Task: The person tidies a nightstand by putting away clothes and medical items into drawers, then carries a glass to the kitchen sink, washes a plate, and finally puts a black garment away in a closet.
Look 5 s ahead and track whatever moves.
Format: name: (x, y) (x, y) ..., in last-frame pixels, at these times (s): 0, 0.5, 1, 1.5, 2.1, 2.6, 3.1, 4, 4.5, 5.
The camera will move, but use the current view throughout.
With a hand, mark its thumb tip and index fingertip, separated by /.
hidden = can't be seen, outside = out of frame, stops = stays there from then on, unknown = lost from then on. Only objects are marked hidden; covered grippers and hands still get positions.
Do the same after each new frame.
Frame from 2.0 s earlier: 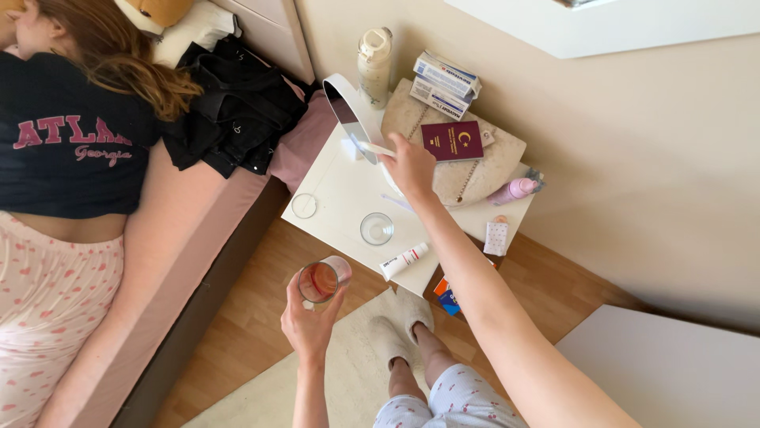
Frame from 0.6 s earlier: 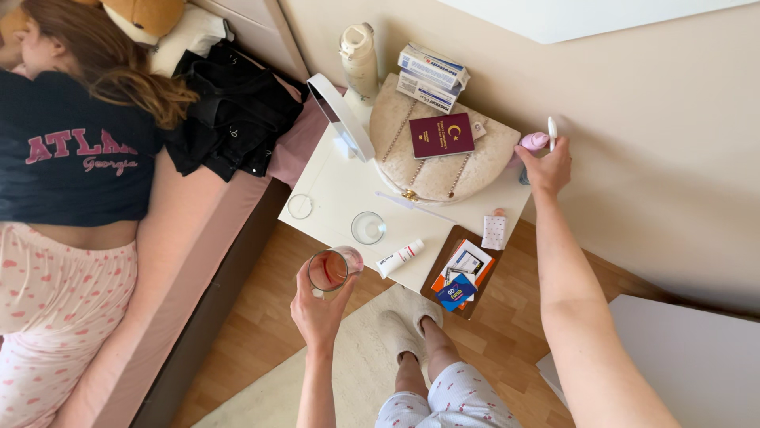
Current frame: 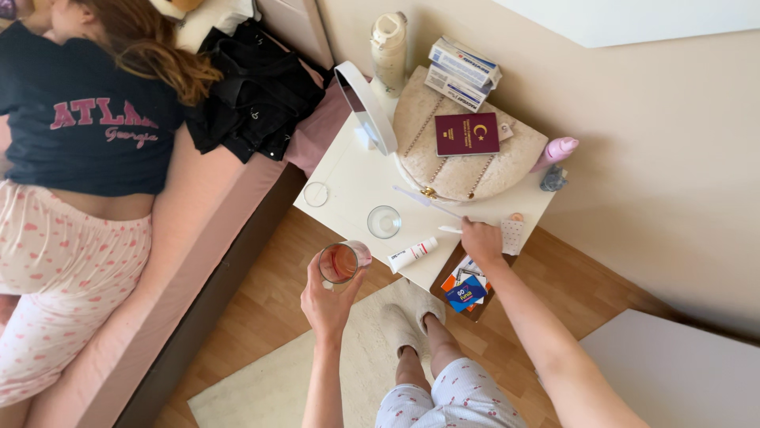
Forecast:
glass with red drink: (342, 262) (336, 269) (327, 285) (328, 300) (350, 331) (376, 372) (378, 384) (408, 381) (415, 383) (399, 417)
empty clear glass: (384, 221) (384, 221) (384, 221) (384, 221) (386, 240) (370, 324) (362, 346) (377, 354) (384, 357) (360, 402)
slim white pen-like stick: (450, 229) (435, 229) (426, 250) (370, 310) (378, 256) (372, 347) (442, 280) (537, 236) (510, 243) (474, 258)
white ointment tube: (412, 254) (412, 254) (412, 254) (412, 254) (412, 254) (412, 254) (412, 254) (527, 231) (496, 240) (464, 256)
translucent plastic pipette: (427, 202) (418, 212) (404, 226) (312, 325) (333, 331) (385, 385) (390, 386) (421, 376) (428, 379) outside
white pill blister pack: (511, 237) (511, 237) (511, 237) (511, 237) (511, 237) (511, 237) (511, 237) (509, 235) (480, 253) (473, 273)
left hand: (363, 270)/(324, 252) (358, 275)/(319, 260) (345, 290)/(309, 275) (343, 309)/(309, 287) (353, 350)/(343, 313) (367, 388)/(375, 351) (381, 404)/(372, 365) (426, 395)/(392, 365) (434, 398)/(398, 370) outside/(381, 409)
right hand: (468, 226)/(467, 221) (449, 230)/(453, 225) (422, 256)/(415, 249) (374, 321)/(378, 304) (395, 256)/(386, 256) (383, 341)/(376, 340) (447, 287)/(446, 275) (512, 242)/(524, 243) (492, 259)/(496, 259) (458, 274)/(464, 266)

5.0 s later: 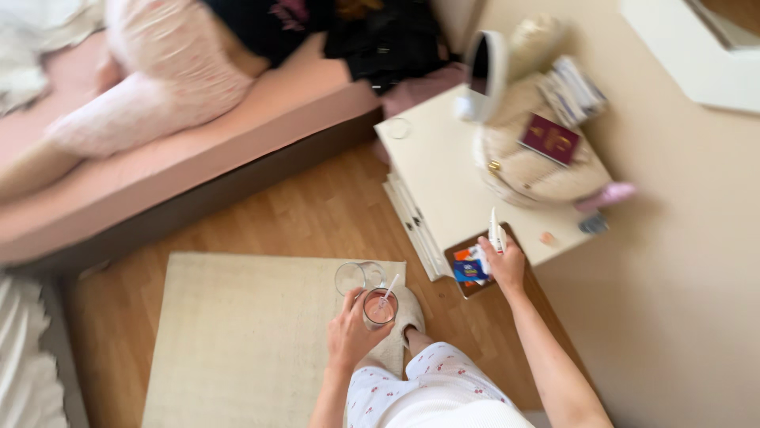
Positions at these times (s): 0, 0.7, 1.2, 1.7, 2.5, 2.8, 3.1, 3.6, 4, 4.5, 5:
glass with red drink: (380, 307) outside (321, 419) (378, 346) (376, 357) (348, 394) outside outside outside outside outside
empty clear glass: (356, 278) outside (302, 398) (365, 327) (361, 340) (324, 379) outside outside outside outside outside
slim white pen-like stick: (501, 237) (305, 374) (422, 350) (432, 310) (413, 329) (385, 364) (344, 359) outside outside outside outside
white ointment tube: (494, 231) (292, 383) (417, 357) (431, 314) (412, 335) (386, 370) (343, 368) outside outside outside outside
translucent plastic pipette: (388, 291) outside (323, 403) (380, 336) (379, 347) (348, 378) outside outside outside outside outside
small dark ring: hidden hidden hidden (443, 294) hidden hidden hidden outside outside outside outside
left hand: (391, 325)/(369, 293) outside outside/(311, 407) (383, 355)/(372, 334) (383, 367)/(369, 349) (360, 406)/(337, 388) outside outside outside outside outside
right hand: (482, 241)/(488, 241) (304, 398)/(303, 389) (420, 362)/(426, 357) (442, 317)/(441, 301) (418, 339)/(416, 325) (391, 377)/(382, 363) (350, 375)/(339, 361) outside outside outside outside

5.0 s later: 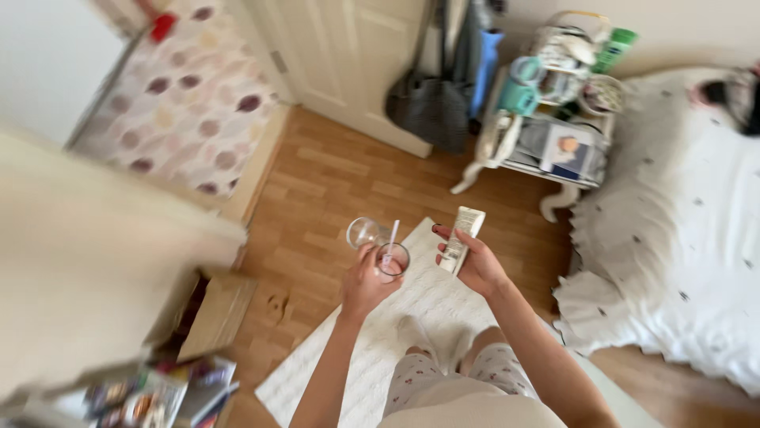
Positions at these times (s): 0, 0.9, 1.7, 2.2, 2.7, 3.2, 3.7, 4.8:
glass with red drink: (392, 259) (578, 121) (570, 130) (548, 123) (433, 150) (449, 143) (524, 128) (516, 82)
empty clear glass: (366, 234) (566, 100) (557, 114) (535, 103) (412, 128) (435, 122) (510, 110) (497, 67)
slim white pen-like stick: (596, 253) (606, 111) (612, 102) (616, 95) (476, 135) (521, 146) (560, 111) hidden
white ointment tube: (462, 238) (606, 106) (607, 87) stops
translucent plastic pipette: (392, 240) (582, 114) (574, 126) (555, 116) (507, 124) (455, 133) (529, 122) (517, 74)
left hand: (402, 280)/(382, 248) (583, 134)/(570, 108) (576, 140)/(562, 119) (556, 136)/(543, 113) (440, 163)/(423, 137) (456, 157)/(444, 130) (529, 139)/(517, 116) (527, 93)/(507, 72)
right hand: (461, 233)/(442, 232) (596, 111)/(601, 117) (604, 100)/(611, 99) (601, 95)/(588, 102) (473, 115)/(460, 124) (527, 138)/(518, 139) (555, 114)/(555, 119) (542, 72)/(536, 71)

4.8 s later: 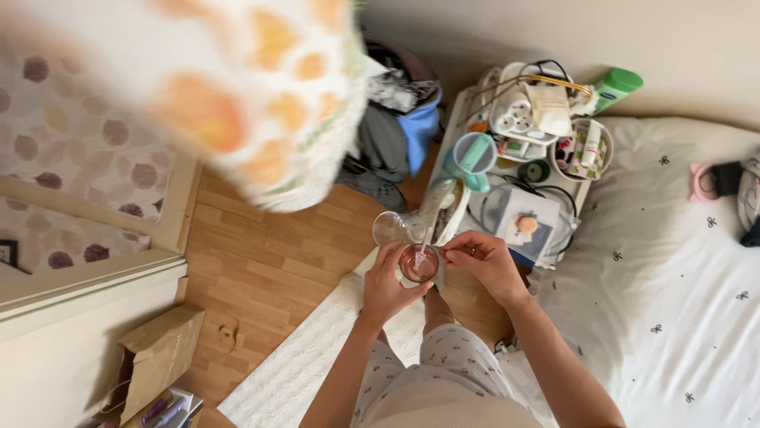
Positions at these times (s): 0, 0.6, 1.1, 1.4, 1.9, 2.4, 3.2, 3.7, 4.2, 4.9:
glass with red drink: (418, 263) (330, 258) (386, 262) (416, 250) (434, 255) (433, 263) (213, 304) (8, 233) outside outside
empty clear glass: (397, 229) (308, 224) (367, 225) (400, 211) (419, 219) (420, 225) (185, 270) outside outside outside
translucent plastic pipette: (423, 246) (322, 236) (377, 236) (404, 227) (419, 239) (425, 247) (206, 300) (19, 221) outside outside
left hand: (430, 282)/(408, 244) (343, 280)/(327, 241) (394, 278)/(376, 240) (424, 265)/(405, 229) (432, 262)/(416, 230) (439, 280)/(422, 244) (227, 323)/(202, 289) (29, 249)/outside outside outside
right hand: (454, 252)/(448, 245) (351, 294)/(344, 292) (384, 306)/(388, 293) (508, 232)/(505, 234) (551, 159)/(568, 162) (505, 215)/(505, 212) (200, 273)/(200, 259) (16, 145)/(17, 155) outside outside

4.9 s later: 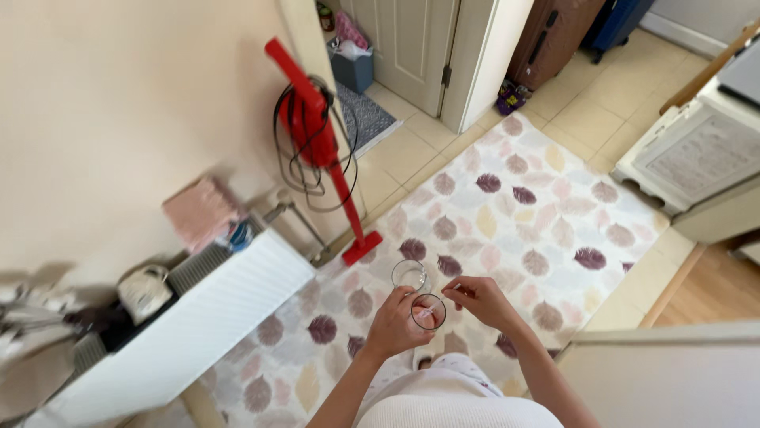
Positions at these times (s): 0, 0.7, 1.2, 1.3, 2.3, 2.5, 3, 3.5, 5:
glass with red drink: (427, 313) (403, 56) outside outside outside outside outside outside outside
empty clear glass: (411, 277) (386, 95) (342, 54) (335, 55) (301, 59) (301, 59) (301, 49) (267, 39) outside
translucent plastic pipette: (437, 301) (431, 42) (379, 14) (373, 11) hidden hidden hidden hidden hidden
left hand: (431, 335)/(420, 297) (411, 70)/(396, 66) (365, 7)/(350, 6) (358, 5)/(342, 4) (305, 6)/(292, 4) (304, 7)/(291, 4) outside outside outside
right hand: (448, 294)/(443, 293) (468, 46)/(464, 47) (396, 1)/(395, 6) outside/(386, 3) (337, 24)/(336, 26) (339, 29)/(336, 30) (337, 22)/(337, 22) outside outside

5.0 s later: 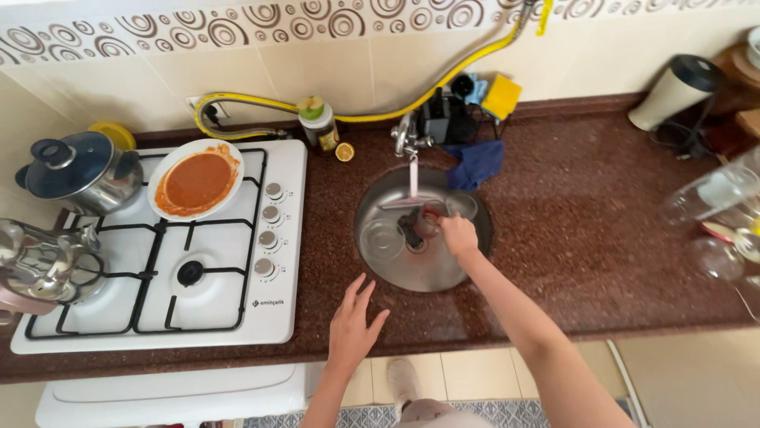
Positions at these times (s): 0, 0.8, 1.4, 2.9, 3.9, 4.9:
glass with red drink: (429, 221) (433, 212) (425, 217) (263, 296) hidden hidden
left hand: (386, 312)/(371, 283) (367, 306)/(355, 284) (332, 320)/(327, 323) outside unknown
right hand: (442, 229)/(441, 226) (434, 211)/(446, 214) (417, 233)/(424, 232) (82, 278)/(79, 270) outside unknown

